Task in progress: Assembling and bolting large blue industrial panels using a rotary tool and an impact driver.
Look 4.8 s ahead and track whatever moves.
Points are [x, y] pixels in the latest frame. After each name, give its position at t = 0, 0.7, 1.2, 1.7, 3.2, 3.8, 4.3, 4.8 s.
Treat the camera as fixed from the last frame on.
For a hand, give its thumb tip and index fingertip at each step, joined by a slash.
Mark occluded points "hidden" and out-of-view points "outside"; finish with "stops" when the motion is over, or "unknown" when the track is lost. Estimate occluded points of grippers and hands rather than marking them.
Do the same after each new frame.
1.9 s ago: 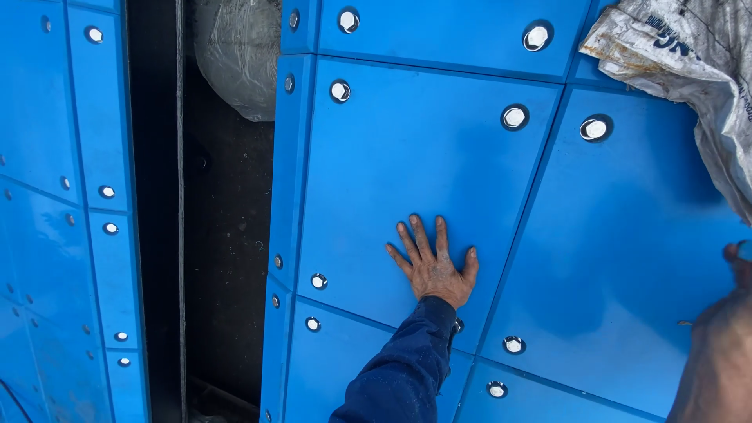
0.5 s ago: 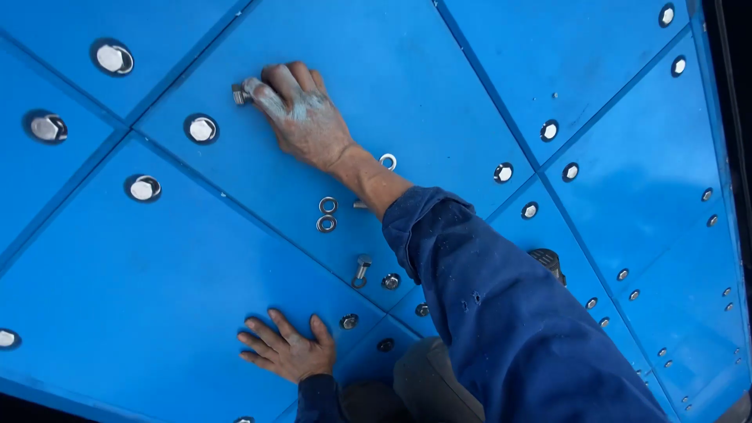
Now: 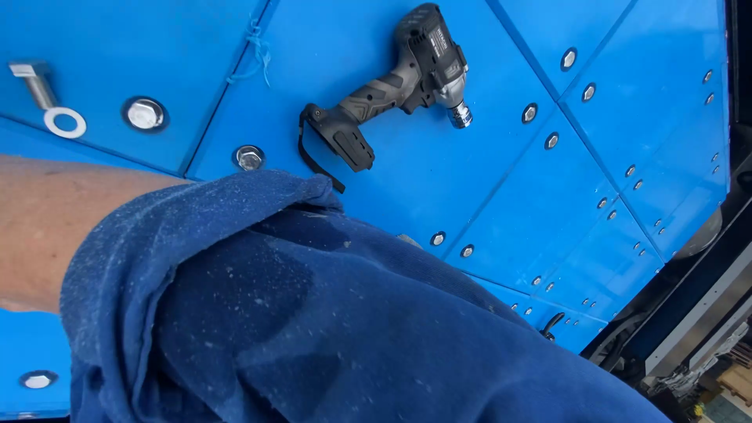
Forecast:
steel hex bolt with washers: outside [326, 293] [310, 371] [312, 378] outside [355, 404] [353, 412] outside

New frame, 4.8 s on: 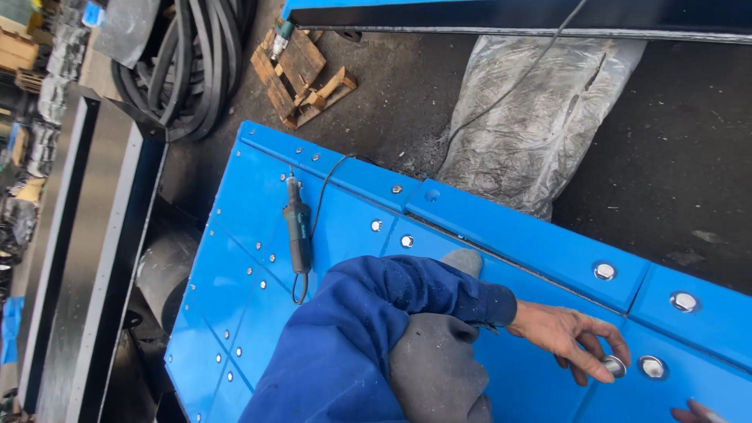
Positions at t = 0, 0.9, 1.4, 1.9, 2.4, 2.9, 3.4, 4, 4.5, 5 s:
steel hex bolt with washers: [612, 367] [515, 219] [458, 200] [469, 188] [447, 188] [460, 172] [468, 175] [434, 190] [425, 195] [422, 192]
narrow blue edge panel: [526, 243] [526, 243] [526, 243] [520, 246] [511, 231] [498, 218] [482, 201] stops
left hand: [600, 371]/[624, 360] [496, 214]/[519, 216] [426, 204]/[442, 188] [414, 219]/[431, 173] [418, 213]/[432, 171] [414, 215]/[438, 165] [408, 215]/[432, 164] [414, 214]/[432, 174] [406, 217]/[431, 174] [403, 219]/[429, 177]
right hand: [646, 419]/[668, 388] [509, 233]/[532, 223] [460, 200]/[462, 198] [470, 189]/[470, 186] [450, 188]/[449, 186] [462, 169]/[464, 170] [469, 174]/[470, 173] [435, 190]/[434, 191] [429, 192]/[428, 194] [421, 198]/[424, 191]

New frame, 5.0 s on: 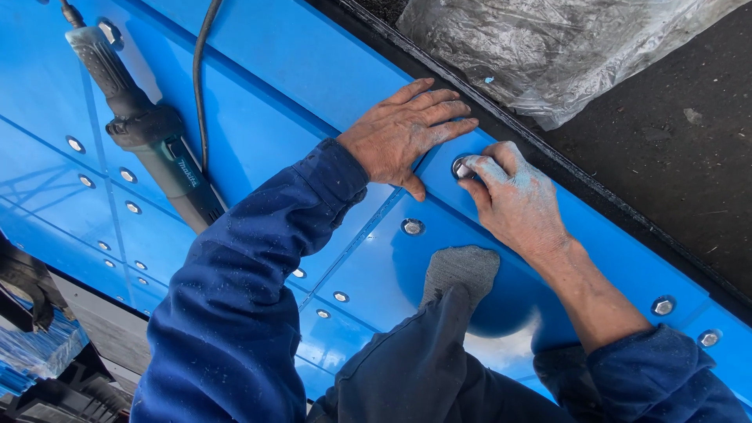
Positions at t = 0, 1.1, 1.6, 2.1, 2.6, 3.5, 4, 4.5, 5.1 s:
left hand: [416, 212]/[476, 118] [462, 143]/[472, 117] [463, 138]/[474, 115] [464, 138]/[472, 108] [465, 131]/[463, 100] [466, 129]/[462, 99] [466, 129]/[463, 107] stops
right hand: [462, 184]/[469, 168] [461, 182]/[468, 163] [462, 177]/[472, 159] [462, 176]/[483, 163] [467, 181]/[475, 163] [476, 179]/[473, 160] [463, 176]/[480, 162] [459, 182]/[473, 162] [464, 180]/[467, 166]

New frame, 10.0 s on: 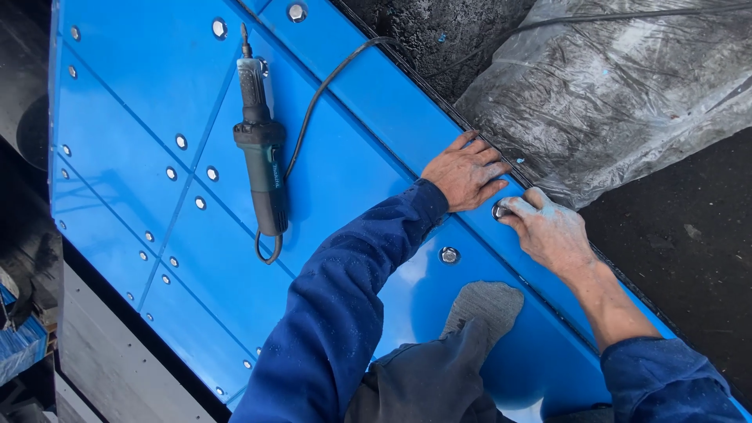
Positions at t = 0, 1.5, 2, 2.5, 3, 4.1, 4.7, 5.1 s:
narrow blue edge panel: [593, 278] [593, 278] [593, 278] [593, 278] [593, 278] [593, 278] [603, 299] [605, 302]
left hand: [506, 185]/[508, 165] [396, 97]/[333, 62] [386, 94]/[342, 62] [380, 90]/[341, 64] [367, 89]/[337, 69] [500, 219]/[501, 204] [503, 215]/[500, 204] [491, 224]/[496, 203]
right hand: [504, 220]/[508, 208] [505, 223]/[510, 207] [505, 221]/[514, 206] [506, 221]/[516, 211] [504, 224]/[514, 207] [503, 272]/[555, 218] [505, 272]/[562, 220] [506, 275]/[562, 222]

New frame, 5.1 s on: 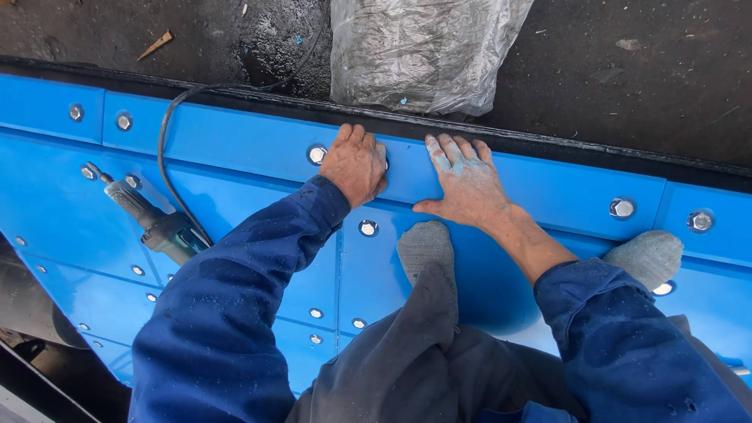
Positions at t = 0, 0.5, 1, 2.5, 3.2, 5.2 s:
left hand: [377, 182]/[367, 162] [374, 200]/[354, 128] [360, 207]/[349, 127] [366, 206]/[358, 123] [364, 142]/[360, 122] [581, 201]/[575, 147]
right hand: [416, 216]/[432, 140] [412, 209]/[423, 145] [388, 173]/[387, 157] [380, 171]/[378, 158] [378, 170]/[380, 157] outside

